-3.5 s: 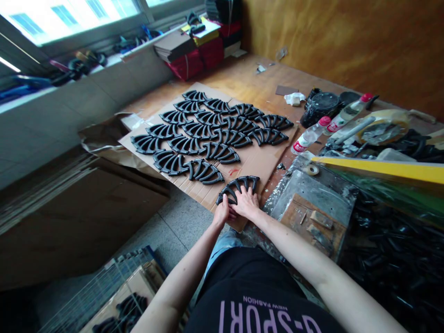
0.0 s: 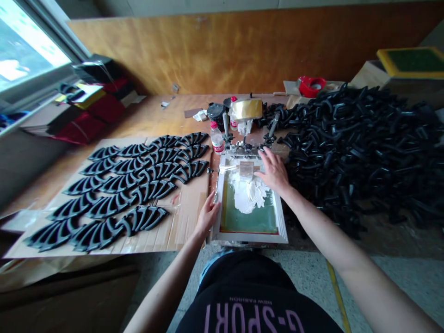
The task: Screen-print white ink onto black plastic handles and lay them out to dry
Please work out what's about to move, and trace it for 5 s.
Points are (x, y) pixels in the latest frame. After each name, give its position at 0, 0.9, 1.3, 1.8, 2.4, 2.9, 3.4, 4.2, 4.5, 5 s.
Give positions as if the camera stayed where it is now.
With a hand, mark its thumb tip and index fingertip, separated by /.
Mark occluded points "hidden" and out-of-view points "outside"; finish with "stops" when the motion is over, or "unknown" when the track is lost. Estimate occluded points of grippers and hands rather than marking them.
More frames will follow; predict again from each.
screen printing frame with yellow edge: (248, 197) (249, 198) (269, 160) (252, 152) (252, 152) (251, 198) (248, 197) (250, 197) (269, 148) (265, 147)
small clear squeegee: (246, 170) (246, 189) (248, 136) (248, 136) (248, 136) (248, 136) (247, 202) (248, 131) stops
black plastic handle: hidden hidden (251, 198) (225, 201) (198, 203) stops
black plastic handle: hidden hidden hidden hidden (255, 198) hidden hidden hidden (249, 198) (204, 201)
left hand: (219, 202)/(215, 193) (220, 201)/(216, 194) (192, 149)/(211, 152) (227, 202)/(230, 210) unknown
right hand: (260, 171)/(260, 159) (249, 193)/(243, 187) (274, 176)/(277, 179) (254, 203)/(254, 206) (261, 199)/(255, 195) (279, 181)/(272, 178) (254, 199)/(251, 202) (259, 160)/(257, 148) (258, 196)/(262, 194) (281, 188)/(271, 185)

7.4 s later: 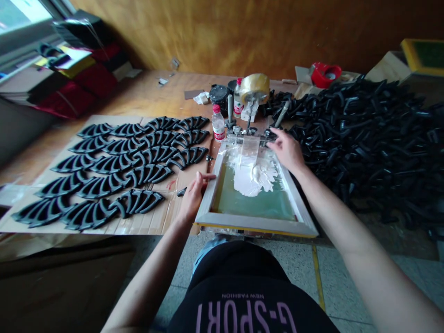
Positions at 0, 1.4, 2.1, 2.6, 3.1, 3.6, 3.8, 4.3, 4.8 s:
screen printing frame with yellow edge: (253, 187) (288, 133) (259, 176) (247, 187) (247, 188) (262, 175) (287, 132) (293, 134) (293, 134)
small clear squeegee: (250, 148) (250, 148) (250, 148) (245, 181) (245, 202) (251, 140) stops
black plastic handle: hidden (273, 182) hidden hidden hidden hidden (251, 189) (206, 204) (171, 208)
right hand: (271, 145)/(273, 132) (275, 187)/(273, 185) (281, 169)/(279, 171) (251, 182)/(248, 184) (252, 199)/(245, 200) unknown

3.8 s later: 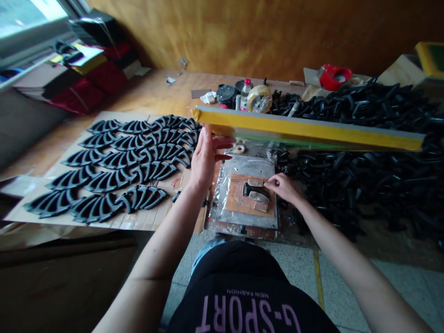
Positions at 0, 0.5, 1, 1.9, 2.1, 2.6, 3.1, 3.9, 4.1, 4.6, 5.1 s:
screen printing frame with yellow edge: (295, 134) (301, 136) (301, 136) (251, 189) (251, 189) (252, 190) (259, 186) (281, 136) stops
small clear squeegee: (260, 141) (260, 141) (260, 141) (260, 141) (252, 174) (249, 198) (261, 123) stops
black plastic handle: (200, 191) (200, 191) (200, 191) (200, 191) (200, 191) (200, 191) (200, 191) (200, 191) (198, 188) (204, 182) (206, 171)
black plastic handle: (191, 194) (191, 194) (191, 194) (191, 194) (191, 194) (191, 194) (191, 194) (191, 194) (191, 194) (192, 186) (195, 172)
black plastic handle: (183, 199) (183, 199) (183, 199) (183, 199) (183, 199) (183, 199) (183, 199) (183, 199) (183, 199) (185, 191) (188, 176)
black plastic handle: (255, 190) (210, 203) (175, 205) (175, 207) (175, 207) (175, 207) (175, 207) (175, 207) (175, 207) (179, 198) (179, 180)
black plastic handle: hidden hidden (288, 187) hidden hidden hidden hidden (192, 206) (164, 222) (173, 207) (169, 185)
left hand: (206, 133)/(219, 135) (213, 199)/(220, 206) (185, 201)/(186, 214) (222, 196)/(218, 186) (223, 196)/(220, 188) (222, 196)/(221, 190) (209, 171)/(220, 174) (200, 204)/(206, 211) (171, 215)/(178, 221) (182, 204)/(190, 210) (179, 184)/(182, 189)
right hand: (270, 181)/(273, 182) (267, 198)/(258, 198) (281, 192)/(283, 187) (268, 163)/(273, 150) (254, 179)/(253, 178) (258, 197)/(251, 198) (280, 145)/(282, 134) (207, 210)/(208, 210) (191, 204)/(191, 201) (191, 193)/(192, 192) (191, 182)/(193, 179)

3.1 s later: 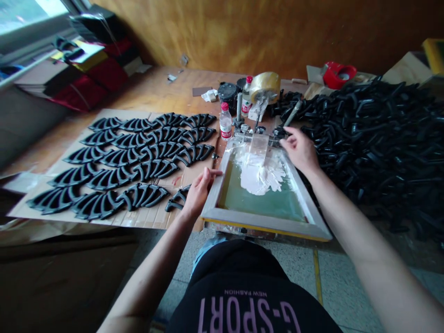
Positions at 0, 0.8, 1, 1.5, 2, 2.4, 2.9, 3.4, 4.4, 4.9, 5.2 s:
screen printing frame with yellow edge: (260, 185) (283, 135) (283, 135) (283, 135) (283, 135) (283, 135) (283, 135) (283, 135) (283, 135) (275, 147) (258, 186)
black plastic handle: (201, 190) (201, 190) (199, 187) (204, 180) (205, 169) (201, 171) stops
black plastic handle: (192, 193) (192, 193) (192, 193) (194, 184) (195, 170) (192, 173) stops
black plastic handle: (183, 197) (183, 197) (183, 197) (185, 189) (187, 174) stops
black plastic handle: (174, 205) (174, 205) (174, 205) (179, 196) (179, 178) stops
black plastic handle: hidden (193, 205) (164, 220) (174, 205) (170, 183) (169, 186) (173, 185) stops
black plastic handle: hidden hidden hidden hidden hidden hidden hidden hidden (287, 184) (256, 190) (255, 192)
left hand: (210, 169)/(221, 173) (200, 202)/(206, 210) (171, 213)/(178, 219) (182, 202)/(190, 208) (179, 182)/(182, 188) (181, 188)/(179, 190) (186, 197)/(180, 193) (207, 191)/(197, 186) (209, 177)/(200, 170) (207, 132)/(221, 143) (213, 171)/(222, 178)
right hand: (281, 144)/(284, 133) (207, 209)/(209, 209) (191, 203)/(192, 200) (192, 192)/(193, 191) (191, 181)/(193, 177) (191, 186)/(189, 177) (284, 198)/(281, 191) (298, 220)/(296, 209) (284, 187)/(274, 180) (258, 188)/(251, 182) unknown

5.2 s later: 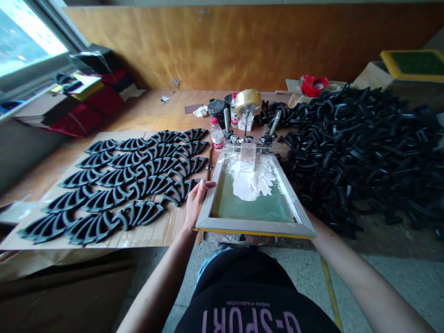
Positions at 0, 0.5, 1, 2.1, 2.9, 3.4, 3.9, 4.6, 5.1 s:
screen printing frame with yellow edge: (251, 191) (257, 179) (247, 195) (246, 193) (266, 144) (266, 144) (266, 144) (246, 195) (246, 193)
small clear squeegee: (248, 154) (248, 154) (244, 168) (244, 205) (252, 129) (252, 129) (252, 129) (246, 169) (244, 193)
black plastic handle: (247, 197) (245, 202) hidden hidden (248, 195) (223, 206) (193, 218) stops
black plastic handle: hidden hidden hidden hidden hidden (285, 199) (245, 195) hidden hidden
left hand: (204, 181)/(214, 187) (198, 165)/(211, 167) (220, 201)/(215, 192) (219, 201)/(217, 196) (212, 164)/(219, 163) unknown

